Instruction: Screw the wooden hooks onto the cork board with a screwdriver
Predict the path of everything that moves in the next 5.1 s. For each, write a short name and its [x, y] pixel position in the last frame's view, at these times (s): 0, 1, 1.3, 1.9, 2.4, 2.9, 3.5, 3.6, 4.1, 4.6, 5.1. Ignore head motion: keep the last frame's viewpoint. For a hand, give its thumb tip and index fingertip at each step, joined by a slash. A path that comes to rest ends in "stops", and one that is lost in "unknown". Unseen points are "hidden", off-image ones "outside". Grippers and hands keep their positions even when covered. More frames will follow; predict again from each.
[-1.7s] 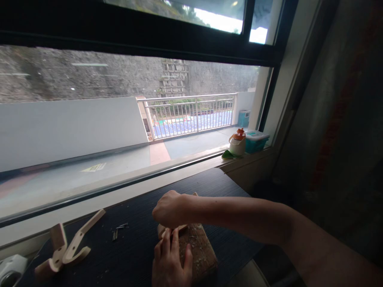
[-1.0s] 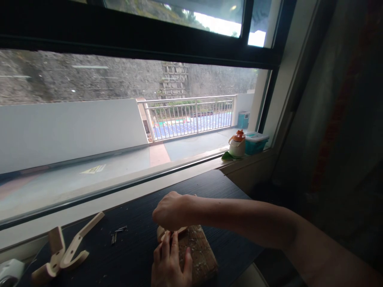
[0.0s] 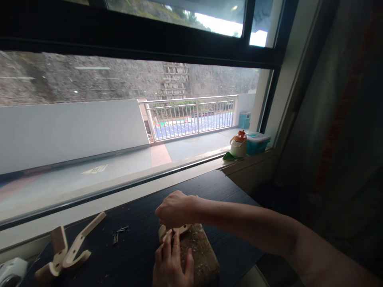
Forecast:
right hand: [166, 226]/[168, 225] [168, 226]/[169, 219] [173, 227]/[168, 226] [168, 222]/[171, 216] [167, 227]/[167, 222] [173, 227]/[170, 228] [171, 226]/[167, 224] [170, 225]/[169, 226] [166, 226]/[169, 220] [169, 227]/[167, 224] [171, 226]/[170, 225]

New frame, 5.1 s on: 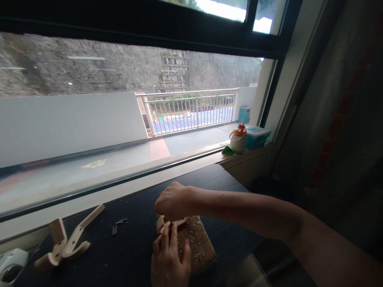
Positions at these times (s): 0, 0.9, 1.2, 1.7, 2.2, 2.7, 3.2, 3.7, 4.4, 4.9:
wooden hook: [179, 222] [176, 225] [176, 223] [177, 225] [175, 224] stops
left hand: [182, 240]/[175, 224] [160, 234]/[150, 225] [169, 229]/[164, 221] [169, 232]/[163, 224] stops

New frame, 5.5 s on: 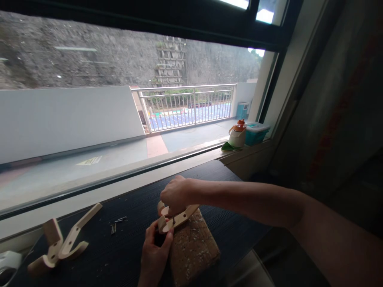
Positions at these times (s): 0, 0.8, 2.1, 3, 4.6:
right hand: [170, 217]/[171, 208] [170, 218]/[170, 211] [169, 220]/[168, 219] stops

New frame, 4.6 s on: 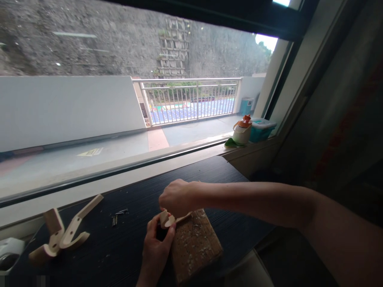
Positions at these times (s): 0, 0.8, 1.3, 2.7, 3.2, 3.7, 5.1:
right hand: [172, 215]/[168, 213] [172, 215]/[172, 214] [172, 216]/[173, 214] [168, 211]/[171, 204] [175, 209]/[171, 212] [176, 209]/[167, 210] [170, 215]/[166, 210]

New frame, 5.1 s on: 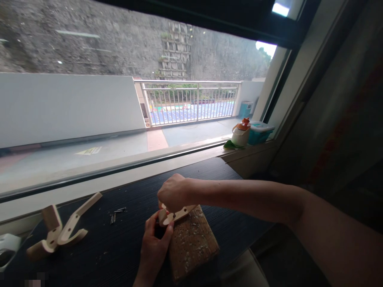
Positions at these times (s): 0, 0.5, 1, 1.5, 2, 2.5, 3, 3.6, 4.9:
cork board: [192, 242] [192, 242] [192, 242] [192, 242] [192, 242] [192, 242] [192, 242] [189, 240] [168, 186]
wooden hook: [177, 214] [177, 218] [179, 214] [179, 213] [182, 214] [182, 213] [182, 214] [182, 215] [171, 202]
wooden hook: [162, 205] [162, 205] [162, 205] [162, 205] [162, 205] [162, 205] [162, 205] [181, 203] [161, 225]
black-handled screwdriver: [174, 213] [174, 212] [174, 212] [170, 202] [201, 187] [204, 189] [208, 190] [205, 226] [206, 214]
left hand: [172, 221]/[164, 212] [172, 222]/[164, 214] [172, 221]/[165, 212] [172, 222]/[165, 212] [172, 224]/[165, 213] [172, 223]/[169, 214] [172, 225]/[164, 213] [141, 214]/[156, 206] [159, 211]/[152, 205]
right hand: [170, 212]/[165, 207] [169, 211]/[166, 210] [172, 210]/[168, 206] [165, 205]/[170, 202] [200, 184]/[200, 185] [206, 185]/[205, 186] [211, 188]/[209, 188] [209, 222]/[205, 222] [210, 219]/[206, 213]

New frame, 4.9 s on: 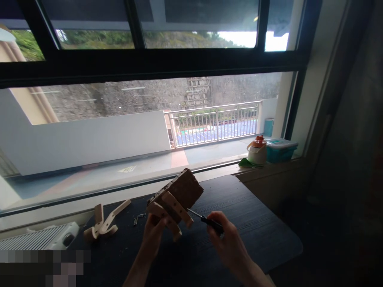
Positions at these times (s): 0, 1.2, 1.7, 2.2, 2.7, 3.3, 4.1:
wooden hook: [179, 209] [184, 201] stops
wooden hook: [166, 219] [174, 210] stops
black-handled screwdriver: [206, 221] [191, 206] stops
left hand: [168, 214]/[164, 210] [178, 204]/[173, 201] [178, 203]/[173, 200] [178, 204]/[173, 201] [179, 204]/[173, 200] [178, 205]/[173, 202] [178, 206]/[174, 207]
right hand: [209, 226]/[207, 221] [196, 208]/[192, 209] [195, 209]/[191, 210] [195, 209]/[190, 208] [195, 210]/[191, 210] [196, 211]/[192, 211] [191, 208]/[187, 208]

